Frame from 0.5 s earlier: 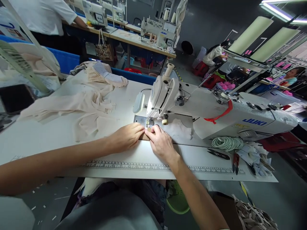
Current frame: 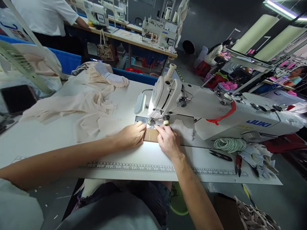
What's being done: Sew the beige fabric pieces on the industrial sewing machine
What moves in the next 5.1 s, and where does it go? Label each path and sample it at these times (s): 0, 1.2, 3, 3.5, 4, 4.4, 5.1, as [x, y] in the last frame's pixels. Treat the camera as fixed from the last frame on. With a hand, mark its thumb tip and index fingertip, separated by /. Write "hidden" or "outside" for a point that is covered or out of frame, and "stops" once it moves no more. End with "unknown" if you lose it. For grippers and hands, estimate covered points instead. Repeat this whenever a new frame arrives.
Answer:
small sheer white fabric piece: hidden hidden hidden hidden [178, 128] [180, 129] [140, 133]
right hand: [162, 133]/[154, 125] [161, 122]/[158, 131] unknown

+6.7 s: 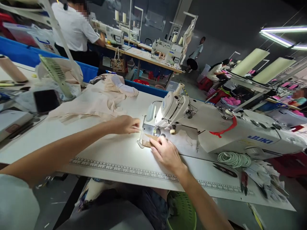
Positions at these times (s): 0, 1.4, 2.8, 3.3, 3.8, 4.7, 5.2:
beige fabric piece: [122, 131] [136, 137] [143, 141] [145, 137] [145, 137] [147, 134] [130, 151]
left hand: [137, 131]/[134, 129] [149, 135]/[146, 137] [147, 145]/[150, 146] [151, 140]/[151, 139] [152, 140]/[151, 139] [151, 136]/[150, 138] [143, 141]/[141, 143]
right hand: [153, 147]/[150, 142] [151, 146]/[150, 142] [152, 144]/[152, 145] [163, 138]/[160, 137] [164, 136]/[161, 138] [166, 131]/[165, 139] [150, 142]/[147, 134]

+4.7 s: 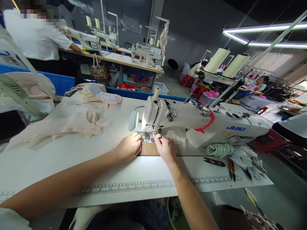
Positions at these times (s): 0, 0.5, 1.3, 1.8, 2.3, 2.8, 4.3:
beige fabric piece: [135, 142] [118, 165] [86, 145] stops
beige fabric piece: hidden hidden [76, 129] [87, 168] [121, 160] [122, 156] [132, 147]
small sheer white fabric piece: hidden hidden [134, 152] [134, 152] [140, 148] [142, 146] [147, 139]
left hand: [140, 144]/[139, 146] [132, 151]/[130, 154] [92, 128]/[95, 129] [101, 145]/[100, 151] [137, 145]/[134, 148] [137, 144]/[135, 145] [139, 149]/[143, 146]
right hand: [155, 136]/[155, 143] [139, 151]/[135, 143] [147, 146]/[145, 146] [149, 154]/[142, 155] [145, 156]/[138, 152] [150, 151]/[143, 150] [157, 144]/[150, 141]

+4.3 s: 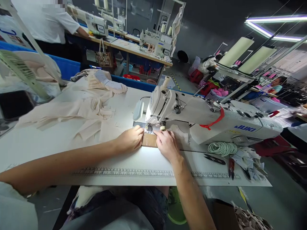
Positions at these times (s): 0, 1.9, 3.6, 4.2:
beige fabric piece: [90, 130] [97, 135] hidden hidden
beige fabric piece: [134, 137] [119, 139] hidden hidden
small sheer white fabric piece: hidden hidden [170, 136] [177, 135]
left hand: [141, 139]/[145, 136] [126, 128]/[123, 129] unknown
right hand: [160, 136]/[153, 132] [105, 183]/[112, 148] [175, 137]/[173, 138] [177, 136]/[176, 137]

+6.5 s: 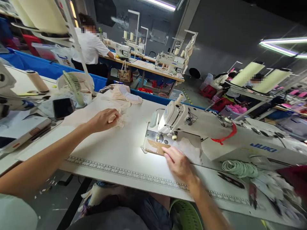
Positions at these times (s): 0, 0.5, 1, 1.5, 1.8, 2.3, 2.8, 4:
beige fabric piece: [113, 120] [128, 147] [131, 146] [133, 145] [132, 144] [143, 147] [146, 143] [148, 141]
left hand: [118, 120]/[119, 119] [155, 143]/[151, 144] [151, 142]/[150, 142] [152, 142]/[150, 143] [152, 142]/[150, 143] [150, 149]/[153, 149] [153, 146]/[155, 146] [156, 144]/[155, 145]
right hand: [168, 154]/[162, 149] [153, 151]/[154, 150] [155, 150]/[154, 145] [159, 150]/[157, 146] [157, 150]/[154, 144] [156, 149]/[155, 150] [167, 143]/[163, 140] [169, 137]/[167, 145]

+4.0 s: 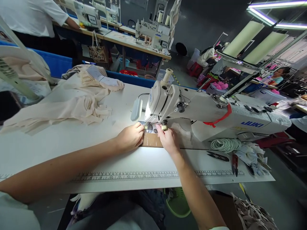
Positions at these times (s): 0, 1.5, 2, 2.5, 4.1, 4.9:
beige fabric piece: [134, 134] [117, 145] [83, 138] stops
beige fabric piece: hidden hidden [73, 116] [42, 134] [124, 148] [131, 140]
small sheer white fabric piece: hidden [132, 142] [136, 142] [136, 144] [144, 136] [145, 134]
left hand: [144, 136]/[143, 136] [117, 137]/[115, 140] [91, 115]/[87, 115] [60, 105]/[58, 100] [141, 135]/[138, 136] [140, 137]/[141, 139]
right hand: [157, 126]/[156, 134] [138, 137]/[136, 140] [144, 136]/[143, 138] [154, 144]/[148, 145] [151, 143]/[145, 141] [148, 144]/[144, 141]

